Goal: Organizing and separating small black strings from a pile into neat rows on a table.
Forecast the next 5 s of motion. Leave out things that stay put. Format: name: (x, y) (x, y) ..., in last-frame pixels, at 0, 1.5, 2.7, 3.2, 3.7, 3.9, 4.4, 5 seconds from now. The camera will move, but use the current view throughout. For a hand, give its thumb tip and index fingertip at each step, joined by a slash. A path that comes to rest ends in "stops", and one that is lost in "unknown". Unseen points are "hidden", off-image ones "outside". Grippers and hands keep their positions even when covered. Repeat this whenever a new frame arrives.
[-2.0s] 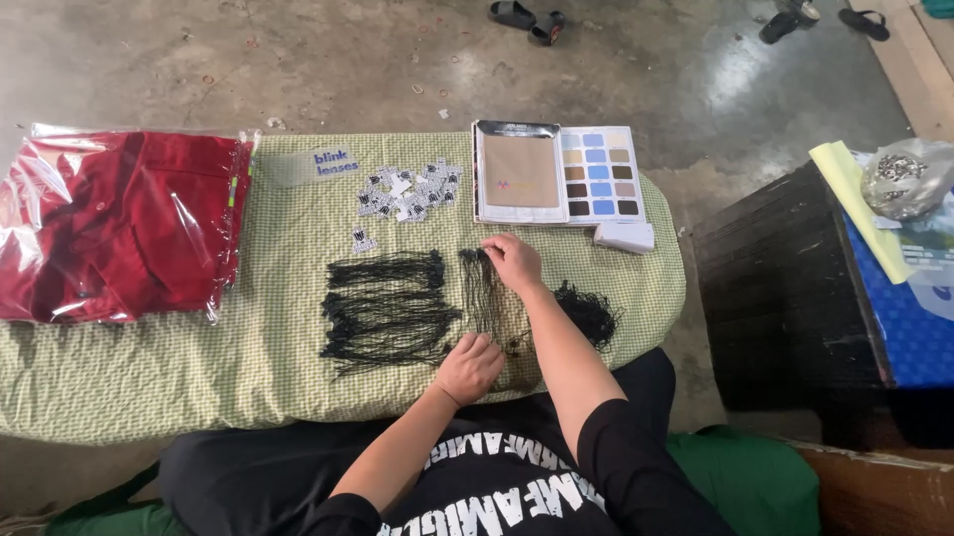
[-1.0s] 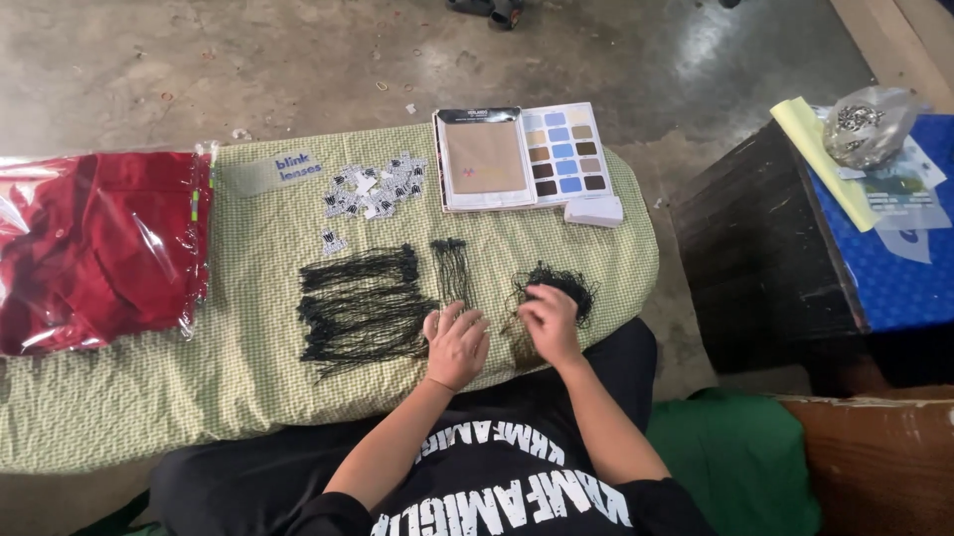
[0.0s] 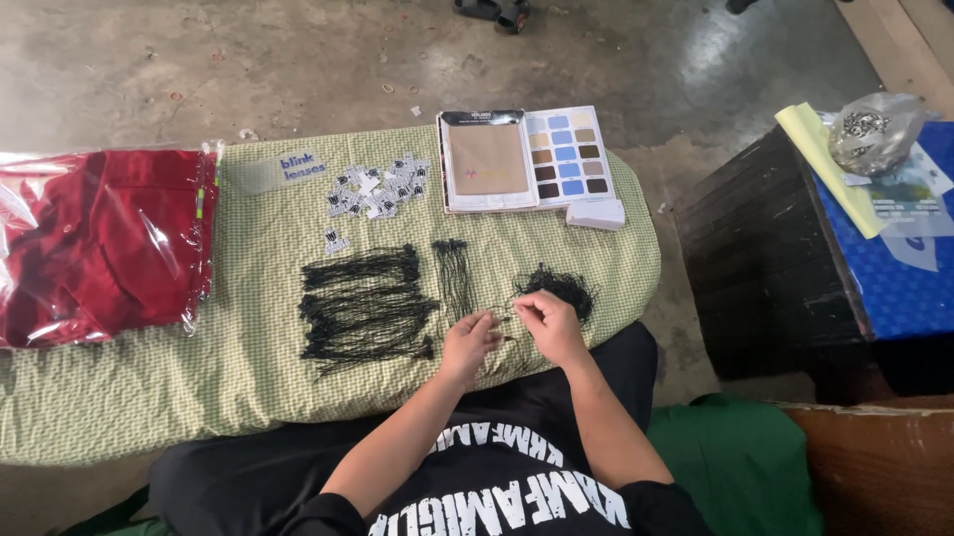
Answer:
black tag string: (502, 314) (468, 288) (467, 285) hidden hidden hidden hidden hidden
black tag string: hidden hidden hidden hidden hidden (497, 324) (552, 305) (512, 290)
left hand: (488, 315)/(492, 315) (469, 346)/(470, 349) (469, 341)/(463, 349) (469, 342)/(467, 343) (470, 341)/(470, 335) (478, 340)/(481, 323) (521, 322)/(524, 320) (488, 342)/(487, 344)
right hand: (517, 309)/(511, 307) (458, 237)/(462, 240) (451, 235)/(454, 234) (506, 239)/(506, 240) (500, 320)/(508, 317) (494, 323)/(503, 324) (582, 294)/(581, 291) (539, 233)/(539, 229)

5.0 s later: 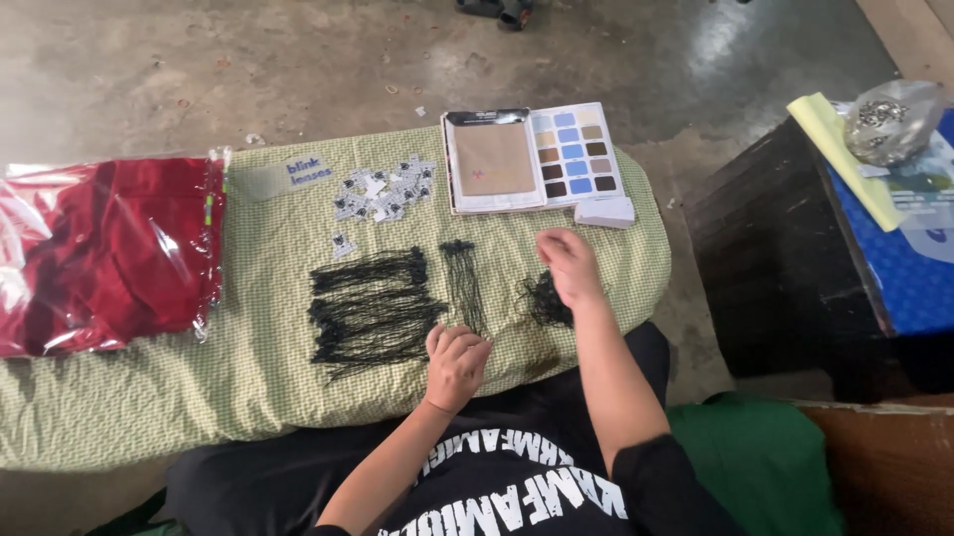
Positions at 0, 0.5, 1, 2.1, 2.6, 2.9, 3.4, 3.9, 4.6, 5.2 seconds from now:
tangled pile of black strings: (549, 299) (549, 299) (549, 299) (549, 299) (549, 299) (549, 299) (549, 299) (566, 288) (570, 284) (568, 294)
black tag string: (514, 295) (470, 287) (466, 289) hidden hidden hidden hidden hidden hidden hidden
black tag string: hidden hidden hidden hidden hidden hidden hidden hidden (597, 284) (588, 261)
left hand: (491, 348)/(490, 349) (475, 343)/(476, 344) (474, 348)/(477, 344) (473, 349)/(476, 342) (473, 343)/(475, 337) (493, 334)/(495, 331) (508, 338)/(510, 327) (517, 322)/(519, 311) (543, 290)/(544, 274) (553, 281)/(552, 257)
right hand: (541, 237)/(541, 232) (458, 235)/(457, 232) (451, 236)/(446, 236) (519, 249)/(523, 247) (571, 265)/(568, 263) (603, 253)/(595, 258) (596, 265)/(596, 250) (583, 278)/(581, 277) (611, 258)/(603, 243) (599, 257)/(594, 244)

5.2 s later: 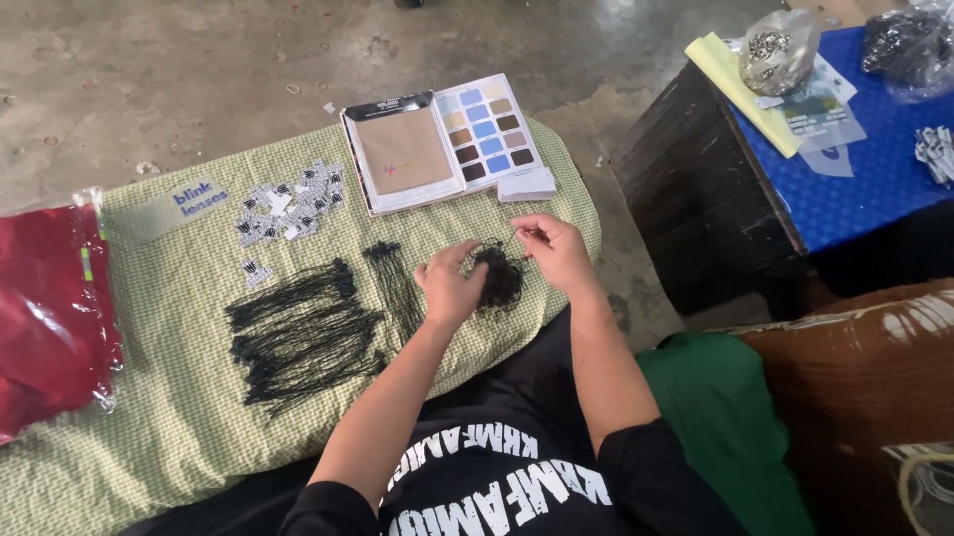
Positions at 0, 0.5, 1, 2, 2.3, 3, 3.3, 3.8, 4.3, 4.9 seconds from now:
tangled pile of black strings: (498, 278) (494, 280) (496, 277) (475, 280) stops
black tag string: (513, 241) (501, 244) (522, 245) (396, 313) (372, 320) (411, 293) (418, 280) (411, 277) hidden hidden
left hand: (483, 267)/(478, 243) (482, 244)/(487, 246) (486, 284)/(474, 254) (388, 324)/(394, 318) (334, 335)/(342, 331) (413, 352)/(418, 352) (440, 340)/(438, 342) (446, 337)/(437, 333) (445, 342)/(437, 335) (450, 328)/(443, 325)
right hand: (522, 235)/(515, 223) (522, 249)/(514, 242) (540, 230)/(537, 227) (405, 316)/(388, 300) (406, 317)/(402, 315) (406, 242)/(406, 235) (401, 235)/(403, 233) (395, 233)/(396, 234) (422, 222)/(420, 211) (496, 255)/(495, 252)

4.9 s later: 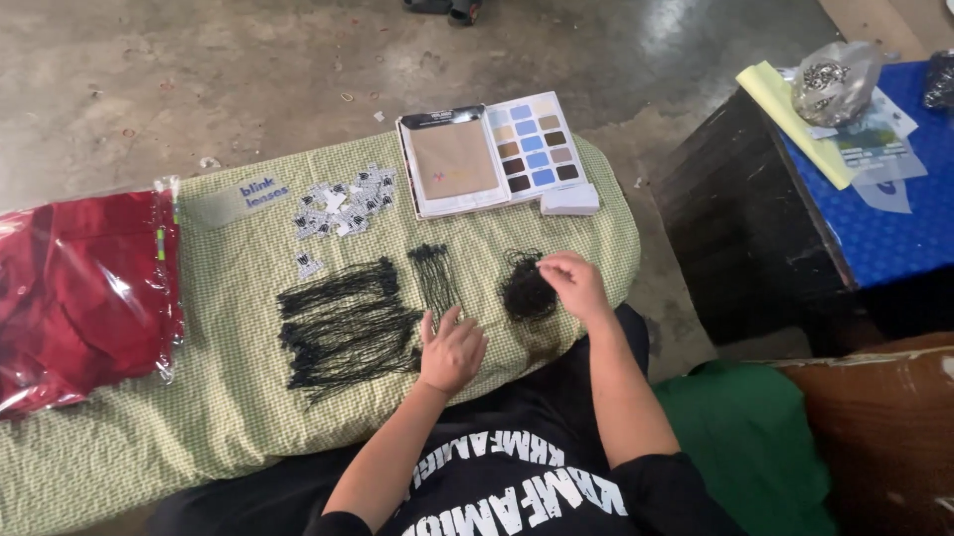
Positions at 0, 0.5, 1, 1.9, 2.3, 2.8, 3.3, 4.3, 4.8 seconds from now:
black tag string: (535, 266) (554, 263) (564, 264) (566, 264) (553, 270) (504, 299) (472, 303) (458, 299) (459, 299)
left hand: (487, 337)/(480, 333) (543, 296)/(535, 261) (503, 297)/(502, 294) (523, 308)/(517, 289) (545, 309)/(538, 277) (503, 310)/(507, 308) (449, 296)/(451, 290) (446, 243)/(448, 252) (440, 243)/(442, 251)
right hand: (538, 269)/(537, 266) (562, 259)/(554, 258) (582, 255)/(575, 245) (583, 262)/(578, 247) (568, 267)/(561, 255) (511, 296)/(505, 289) (498, 316)/(489, 312) (472, 340)/(471, 335) (472, 346)/(474, 338)

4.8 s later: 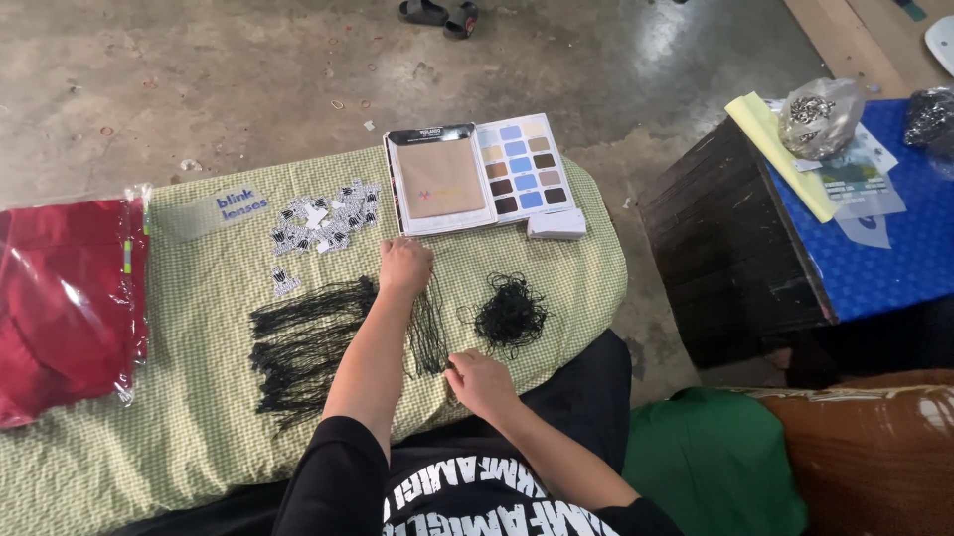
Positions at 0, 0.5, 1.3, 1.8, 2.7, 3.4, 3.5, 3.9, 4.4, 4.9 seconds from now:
black tag string: hidden hidden (519, 302) (492, 291) (494, 292) (515, 293) (504, 292) (510, 299) (497, 298) (443, 305)
left hand: (421, 261)/(424, 269) (492, 322)/(486, 307) (520, 320)/(521, 300) (491, 285)/(493, 274) (478, 270)/(481, 262) (483, 291)/(483, 272) (489, 294)/(494, 281) (503, 299)/(503, 295) (493, 296)/(492, 293) (427, 267)/(428, 266)
right hand: (448, 371)/(451, 361) (507, 339)/(509, 325) (529, 308)/(521, 300) (494, 322)/(500, 294) (496, 309)/(498, 296) (523, 297)/(517, 296) (521, 296)/(514, 295) (511, 301)/(503, 304) (493, 313)/(498, 283) (462, 348)/(464, 350)

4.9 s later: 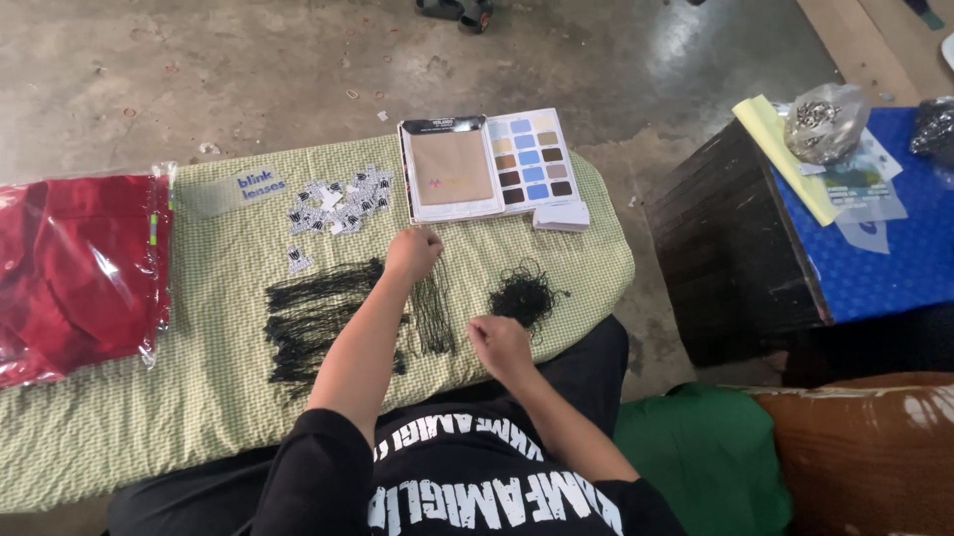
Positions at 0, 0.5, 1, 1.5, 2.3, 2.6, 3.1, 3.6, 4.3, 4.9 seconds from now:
black tag string: hidden hidden hidden hidden (519, 286) (533, 284) (540, 279) (429, 296) (422, 293) hidden
left hand: (439, 251)/(440, 250) (444, 244)/(445, 248) (441, 246)/(442, 250) (520, 324)/(519, 300) (521, 304)/(517, 274) (532, 295)/(533, 289) (502, 321)/(506, 318) (426, 353)/(427, 353) (433, 352)/(429, 354) (465, 357)/(453, 361)
right hand: (470, 329)/(472, 331) (462, 338)/(470, 355) (453, 344)/(465, 352) (576, 297)/(580, 276) (526, 291)/(520, 292) (539, 278)/(530, 278) (575, 240)/(574, 235) (431, 243)/(428, 239) (404, 250)/(402, 252) (500, 247)/(501, 243)

